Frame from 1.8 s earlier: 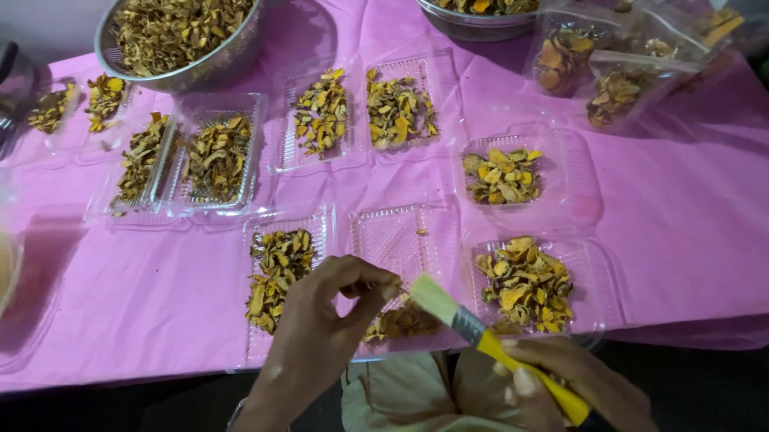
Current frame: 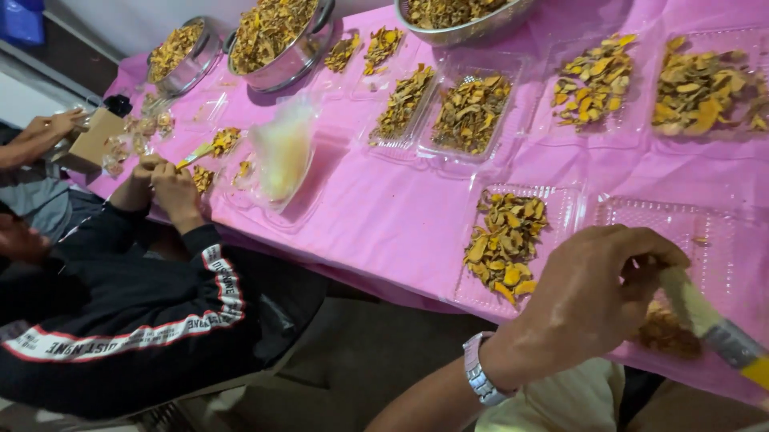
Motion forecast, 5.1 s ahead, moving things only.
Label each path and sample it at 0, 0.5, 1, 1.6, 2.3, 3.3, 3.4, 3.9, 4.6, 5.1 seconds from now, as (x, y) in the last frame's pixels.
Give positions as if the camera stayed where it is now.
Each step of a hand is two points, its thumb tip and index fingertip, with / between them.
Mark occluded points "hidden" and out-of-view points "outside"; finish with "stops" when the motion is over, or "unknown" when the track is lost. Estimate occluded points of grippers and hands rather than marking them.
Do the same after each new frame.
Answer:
left hand: (650, 272)/(681, 264) (738, 196)/outside (733, 232)/(744, 257) (636, 325)/(635, 314) outside (620, 314)/(629, 299) (630, 323)/(636, 302) (638, 329)/(640, 319) (739, 260)/(728, 257) (726, 287)/(748, 266)

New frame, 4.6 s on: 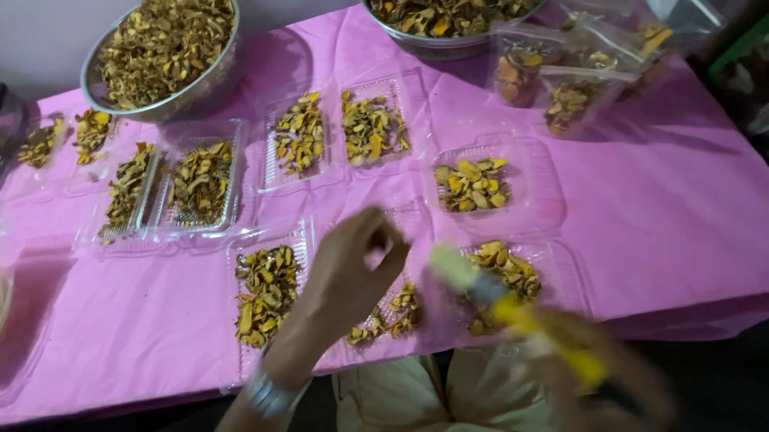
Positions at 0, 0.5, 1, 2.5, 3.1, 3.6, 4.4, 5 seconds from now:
yellow-handled paintbrush: (502, 302) (619, 294) (588, 295) (597, 310) (518, 331) (441, 344) (585, 307) (580, 308)
left hand: (407, 246)/(399, 247) (416, 265)/(421, 246) (414, 322)/(414, 304) (433, 193)/(452, 191) (387, 325)/(387, 319) (372, 303)/(374, 299) (368, 329)/(361, 297) (363, 333)/(374, 318)
right hand: (541, 352)/(527, 317) (660, 360)/(648, 309) (632, 357)/(609, 308) (645, 340)/(619, 330) (548, 343)/(529, 370) (485, 363)/(465, 345) (624, 319)/(598, 344) (620, 342)/(591, 343)

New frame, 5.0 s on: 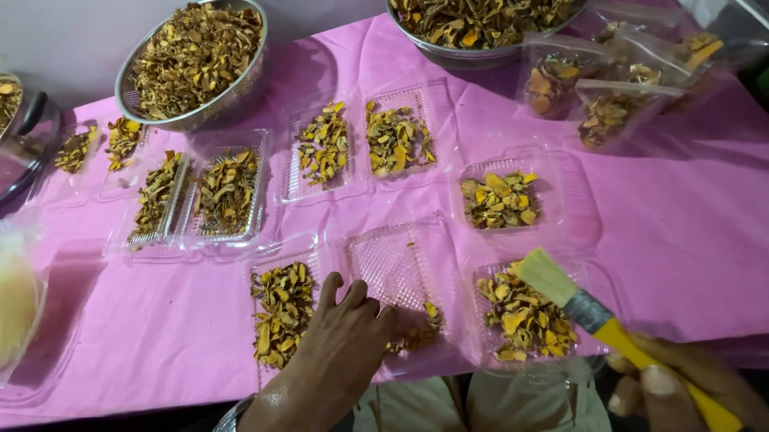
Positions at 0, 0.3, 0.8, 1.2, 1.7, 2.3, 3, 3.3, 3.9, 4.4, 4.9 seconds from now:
yellow-handled paintbrush: (601, 323) (554, 340) (546, 343) (500, 346) (455, 354) (638, 321) (700, 324) (642, 331) (627, 338) (548, 341) (493, 351)
left hand: (374, 341)/(387, 326) (380, 333)/(383, 336) (376, 342)/(386, 318) (387, 324)/(388, 322) (389, 298)/(391, 293) (471, 198)/(483, 201) (427, 339)/(424, 314) (425, 338)/(424, 319) (428, 334)/(422, 318) (402, 318)/(408, 315) (412, 288)/(408, 289)
right hand: (644, 361)/(612, 360) (590, 352)/(565, 381) (589, 393)/(560, 362) (531, 371)/(508, 359) (495, 375)/(475, 351) (682, 385)/(658, 347) outside/(723, 359) (692, 347)/(655, 373) (679, 376)/(651, 375) (584, 418)/(569, 354) (528, 413)/(515, 354)

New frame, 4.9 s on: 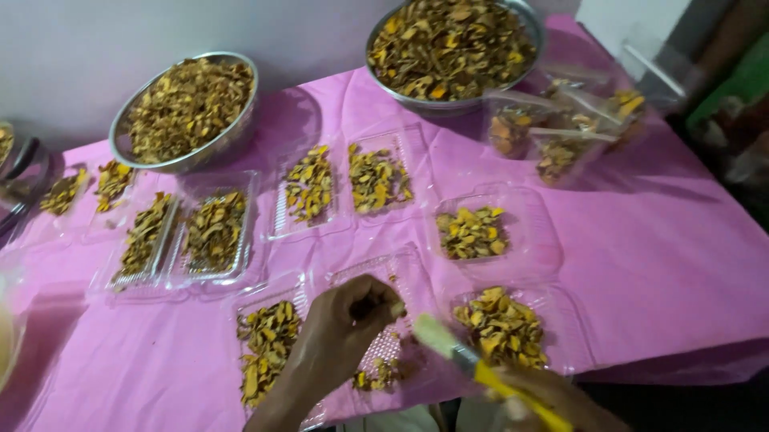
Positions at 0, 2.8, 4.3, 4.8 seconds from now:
yellow-handled paintbrush: (481, 370) (581, 353) (463, 385) (600, 349)
left hand: (402, 307)/(397, 309) (451, 240)/(459, 244) (394, 331)/(395, 332) (457, 223)/(467, 229)
right hand: (517, 430)/(501, 371) (622, 366)/(591, 388) (492, 391)/(478, 398) (658, 392)/(629, 366)

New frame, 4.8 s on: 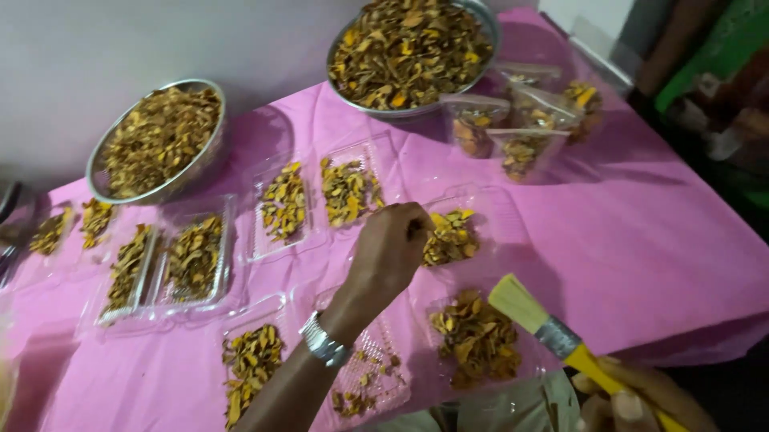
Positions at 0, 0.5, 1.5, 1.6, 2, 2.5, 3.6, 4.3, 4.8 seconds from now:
yellow-handled paintbrush: (571, 348) (579, 339) (571, 358) (558, 361) (426, 393) (563, 360) (584, 347) (594, 351) (585, 353)
left hand: (420, 234)/(431, 239) (366, 354)/(365, 346) (375, 395)/(369, 389) (371, 398)/(367, 388) (347, 390)/(352, 371) (413, 250)/(422, 249) (337, 407)/(337, 391) (334, 400)/(344, 389) (349, 396)/(354, 380)
right hand: (627, 389)/(601, 363) (635, 394)/(604, 365) (612, 369)/(583, 394) (595, 372)/(574, 399) outside/(450, 398) (611, 397)/(586, 387) (643, 399)/(609, 370) (650, 372)/(608, 385) (652, 402)/(619, 375)

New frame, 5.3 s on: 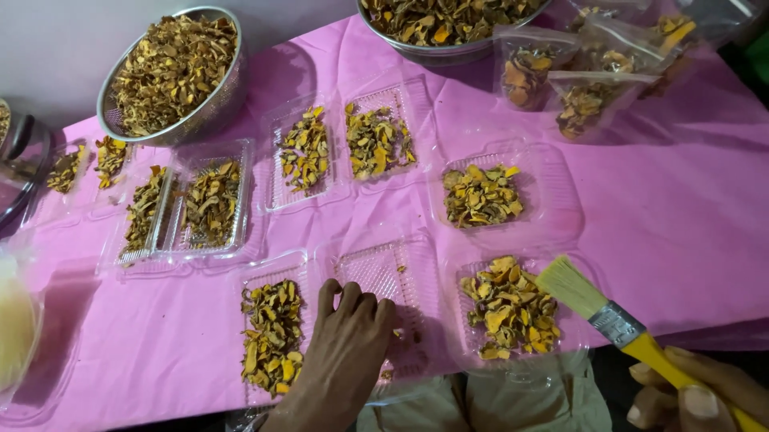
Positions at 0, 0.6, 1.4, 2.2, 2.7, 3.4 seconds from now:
yellow-handled paintbrush: (627, 334) (529, 341) (648, 324) (621, 313) (644, 317) (414, 320)
left hand: (375, 332)/(381, 325) (400, 286)/(402, 283) (363, 262)/(368, 259) (399, 314)/(394, 320) (446, 198)/(449, 193) (326, 391)/(312, 369)
right hand: (692, 404)/(654, 367) (562, 352)/(534, 365) (698, 349)/(668, 355) (662, 316)/(632, 351) (699, 326)/(656, 354) (455, 369)/(427, 333)

